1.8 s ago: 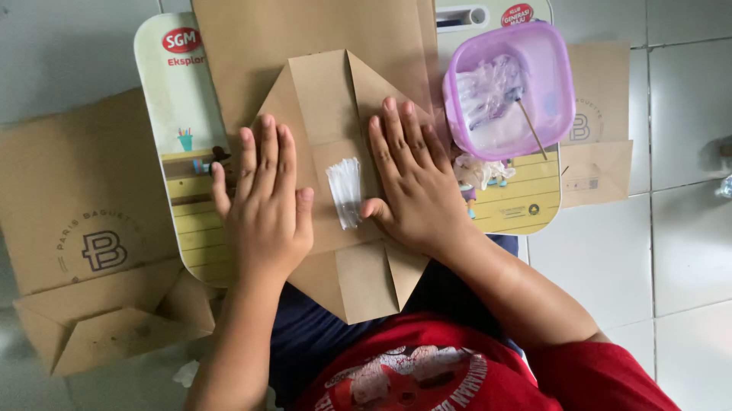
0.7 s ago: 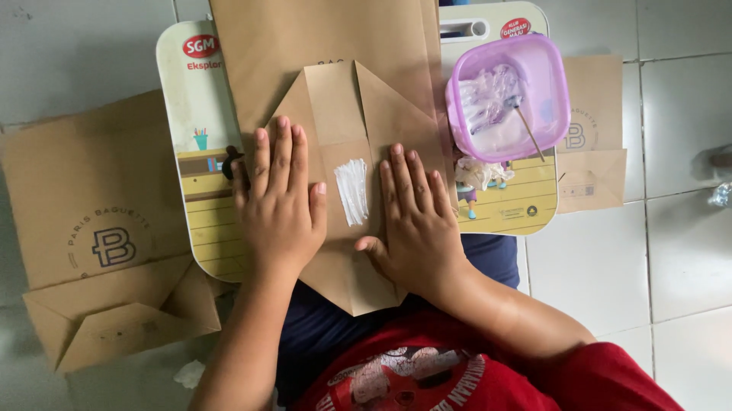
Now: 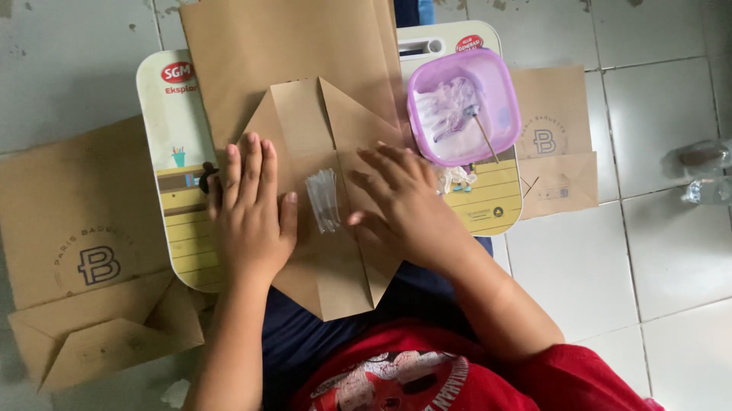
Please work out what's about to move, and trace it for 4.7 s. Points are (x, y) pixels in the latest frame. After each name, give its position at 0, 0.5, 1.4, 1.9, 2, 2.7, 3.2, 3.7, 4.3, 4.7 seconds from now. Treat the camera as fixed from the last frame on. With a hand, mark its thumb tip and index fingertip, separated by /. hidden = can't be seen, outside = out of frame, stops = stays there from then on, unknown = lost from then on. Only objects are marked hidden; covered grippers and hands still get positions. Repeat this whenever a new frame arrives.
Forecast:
thin wooden glue stick with a padded tip: (484, 135) (489, 134) (464, 96) (471, 74) (439, 81) (240, 153) (248, 139) (240, 142) (236, 147) (232, 157)
left hand: (293, 195)/(269, 143) (295, 194)/(272, 143) (294, 193)/(269, 144) (265, 188)/(232, 145) (249, 185)/(209, 146) (217, 169)/(212, 168) (214, 173)/(211, 170) (204, 174)/(209, 174) (216, 173)/(213, 170) (216, 172)/(213, 170)
right hand: (347, 227)/(347, 176) (485, 156)/(491, 150) (456, 92)/(472, 96) (525, 53)/(534, 71) (494, 69)/(506, 78) (235, 153)/(245, 148) (244, 134)/(258, 134) (216, 149)/(239, 155) (226, 141)/(239, 141) (223, 154)/(233, 156)

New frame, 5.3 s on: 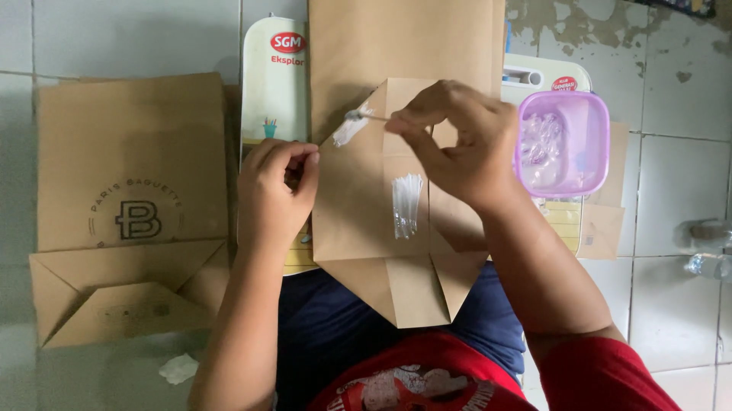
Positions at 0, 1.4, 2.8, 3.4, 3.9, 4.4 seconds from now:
thin wooden glue stick with a padded tip: (385, 119) (393, 121) (353, 157) (354, 164) (360, 151) (360, 139)
left hand: (309, 154)/(312, 153) (313, 155)/(313, 152) (311, 168)/(305, 170) (316, 176)/(305, 174) stops
right hand: (389, 120)/(412, 118) (404, 124)/(421, 149) (361, 166)/(380, 185) (366, 170)/(385, 185) (366, 143)/(387, 145) (369, 130)/(387, 131)

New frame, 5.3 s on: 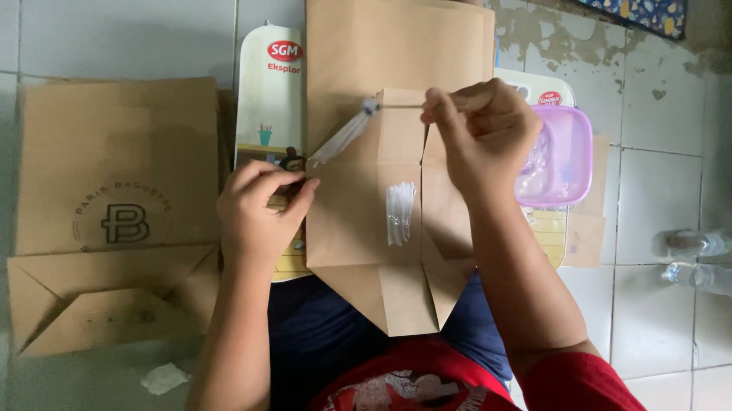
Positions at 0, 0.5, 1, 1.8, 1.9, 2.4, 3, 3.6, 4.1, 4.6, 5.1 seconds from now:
thin wooden glue stick with a padded tip: (409, 106) (389, 131) (534, 87) (565, 139) (571, 135) (593, 131) (446, 108) (446, 104) (449, 108) (437, 113) (457, 100)
brown paper bag with an open folded base: (396, 190) (395, 191) (397, 190) (390, 190) (389, 189) (427, 190) (408, 189) stops
left hand: (311, 176)/(300, 178) (312, 177)/(300, 177) (316, 176)/(303, 175) (314, 180)/(307, 177) (314, 179)/(306, 176) (353, 152)/(325, 95) (384, 148)/(366, 65) (384, 148)/(365, 63) (380, 152)/(370, 67) (378, 151)/(366, 66) (374, 155)/(366, 68)
right hand: (433, 92)/(452, 113) (399, 122)/(415, 132) (582, 81)/(594, 120) (567, 133)/(583, 153) (575, 128)/(590, 145) (630, 121)/(638, 154) (449, 109)/(475, 125) (435, 102)/(458, 118) (446, 106)/(470, 128) (444, 116)/(462, 136) (458, 99)/(471, 116)

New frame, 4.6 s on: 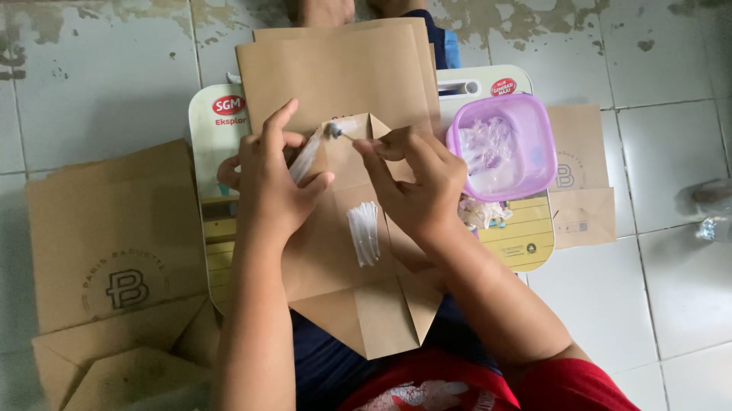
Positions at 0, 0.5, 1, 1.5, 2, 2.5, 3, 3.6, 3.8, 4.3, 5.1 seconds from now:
thin wooden glue stick with a padded tip: (355, 140) (377, 122) (372, 121) (368, 121) (356, 136) (377, 122) (361, 128) (381, 127) (354, 136) (384, 136) (358, 127)
right hand: (364, 142)/(384, 157) (378, 120)/(393, 134) (376, 111)/(388, 128) (358, 121)/(372, 130) (356, 133)/(375, 142) (389, 119)/(409, 128) (375, 118)/(389, 131) (389, 120)/(405, 143) (363, 131)/(385, 152) (390, 129)/(410, 149) (382, 123)/(391, 137)

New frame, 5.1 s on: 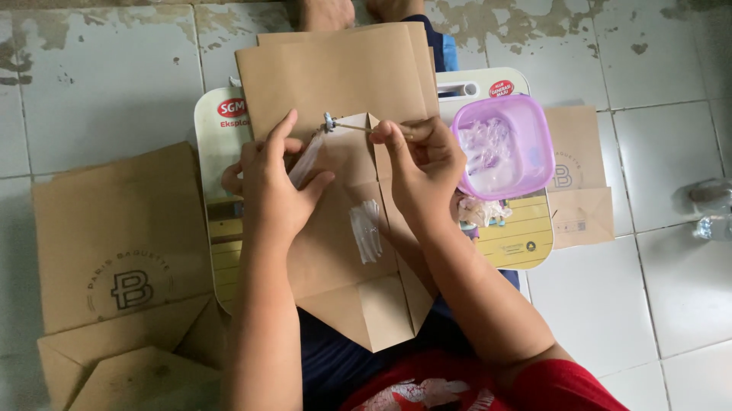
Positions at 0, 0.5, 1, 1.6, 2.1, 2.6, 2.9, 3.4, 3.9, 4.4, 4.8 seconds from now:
thin wooden glue stick with a padded tip: (360, 128) (356, 134) (371, 131) (376, 138) (375, 136) (369, 136) (381, 139) (354, 137) (528, 132) (528, 138) (513, 145)
right hand: (383, 124)/(392, 137) (367, 126)/(384, 137) (369, 129)/(384, 151) (386, 140)/(397, 174) (388, 139)/(404, 161) (371, 138)/(389, 151) (389, 139)/(406, 154) (364, 139)/(378, 151) (547, 121)/(559, 137) (536, 128)/(549, 142) (521, 134)/(534, 148)

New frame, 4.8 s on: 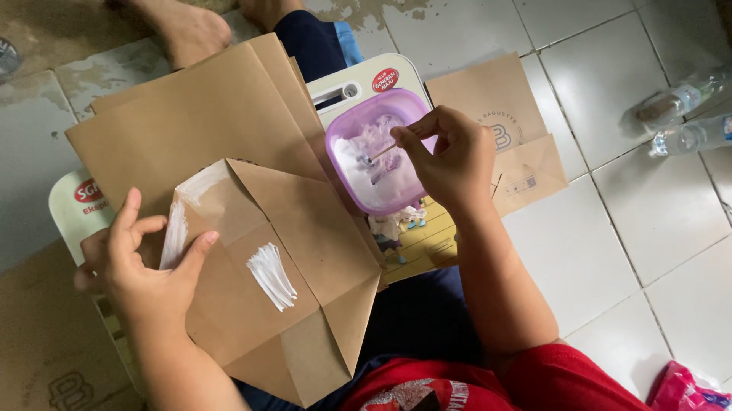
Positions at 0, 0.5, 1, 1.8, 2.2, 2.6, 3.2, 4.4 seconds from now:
thin wooden glue stick with a padded tip: (391, 146) (401, 136) (383, 152) (247, 174) (234, 181) (228, 184) (233, 177) (248, 181)
right hand: (397, 132)/(413, 145) (422, 110)/(437, 124) (413, 126)/(431, 143) (253, 172)/(278, 174) (231, 179)/(249, 179) (227, 177)/(241, 185) (225, 174)/(246, 171) (235, 156)/(263, 168)

